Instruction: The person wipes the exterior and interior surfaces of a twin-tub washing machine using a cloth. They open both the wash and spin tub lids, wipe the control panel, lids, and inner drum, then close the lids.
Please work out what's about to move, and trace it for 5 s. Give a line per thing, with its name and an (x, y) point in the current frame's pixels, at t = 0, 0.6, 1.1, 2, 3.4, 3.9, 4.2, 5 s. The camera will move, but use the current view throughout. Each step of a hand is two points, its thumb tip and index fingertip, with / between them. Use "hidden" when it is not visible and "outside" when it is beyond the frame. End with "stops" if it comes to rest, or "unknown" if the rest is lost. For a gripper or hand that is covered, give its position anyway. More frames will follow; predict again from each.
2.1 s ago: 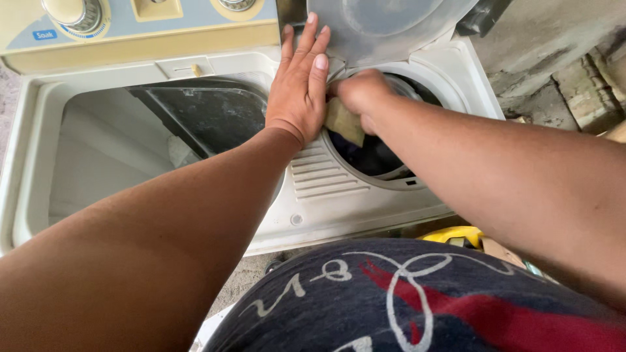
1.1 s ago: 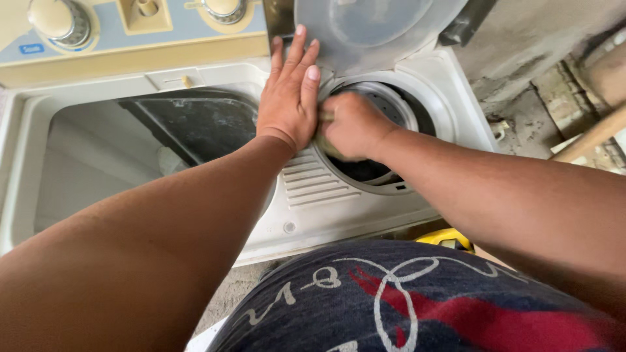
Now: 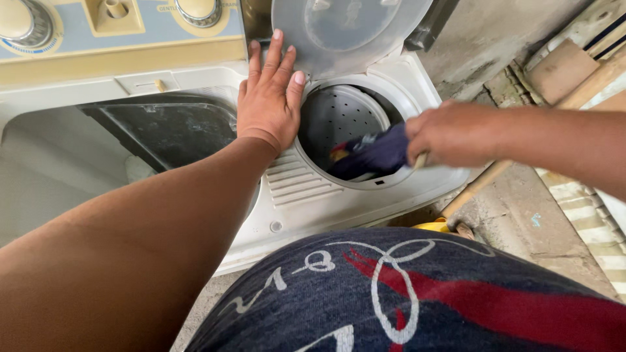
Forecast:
bundle of navy-purple and tan cloth: (377, 154) (367, 125) (415, 149) (407, 86) (305, 150) (295, 140) (310, 107) (490, 106)
left hand: (301, 75)/(292, 50) (302, 79)/(291, 52) (304, 76)/(292, 49) (307, 82)/(296, 52) (243, 46)/(254, 24) (248, 89)/(258, 30) (249, 98)/(262, 27) (307, 71)/(264, 17)
right hand: (427, 166)/(416, 168) (392, 82)/(386, 82) (461, 154)/(460, 159) (418, 67)/(448, 56) (301, 151)/(309, 121) (265, 131)/(266, 90) (296, 87)/(308, 80) (485, 112)/(511, 99)

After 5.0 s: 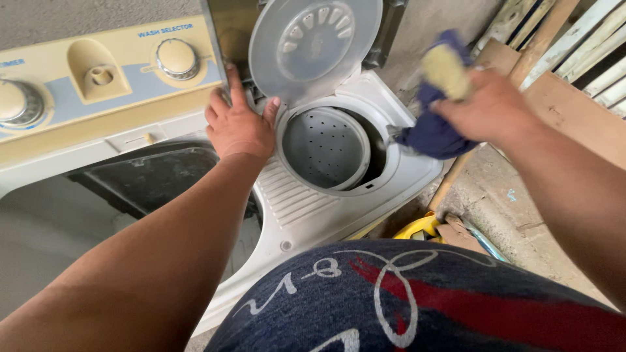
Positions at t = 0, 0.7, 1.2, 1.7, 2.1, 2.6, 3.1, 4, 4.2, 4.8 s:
bundle of navy-purple and tan cloth: (438, 106) (394, 125) (411, 150) (474, 203) (396, 150) (392, 143) (352, 199) (282, 216) (286, 196) (246, 149)
left hand: (275, 102)/(228, 63) (257, 96)/(218, 61) (258, 95)/(218, 60) (260, 93)/(219, 58) (263, 93)/(221, 58) (262, 94)/(219, 60) (262, 97)/(219, 60) (250, 168)/(270, 186) (247, 159)/(241, 166) (303, 154)/(283, 120)
right hand: (435, 112)/(454, 97) (362, 109)/(366, 79) (386, 120)/(400, 122) (441, 165)/(431, 166) (381, 142)/(393, 99) (385, 123)/(397, 92) (373, 223)/(369, 189) (272, 223)/(244, 163) (306, 123)/(299, 114) (339, 172)/(346, 164)

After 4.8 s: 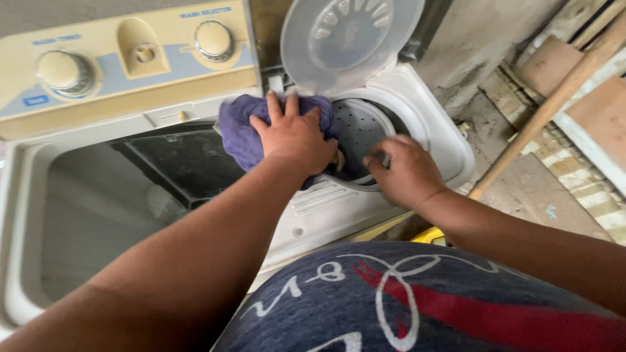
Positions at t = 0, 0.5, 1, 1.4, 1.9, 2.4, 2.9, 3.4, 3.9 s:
bundle of navy-purple and tan cloth: (274, 135) (299, 149) (309, 154) (260, 178) (293, 156) (340, 194) (316, 188) (321, 177) (400, 101)
left hand: (332, 144)/(315, 108) (282, 122)/(264, 131) (330, 125)/(299, 111) (249, 154)/(244, 162) (277, 128)/(267, 121) (347, 180)/(323, 166) (294, 80)/(233, 56) (297, 57)/(247, 54) (297, 59)/(250, 55)
right hand: (367, 165)/(374, 158) (353, 70)/(373, 6) (352, 83)/(377, 9) (355, 83)/(373, 12) (354, 78)/(376, 10) (351, 75)/(372, 13) (339, 56)/(373, 11) (361, 186)/(351, 159) (406, 104)/(413, 73)

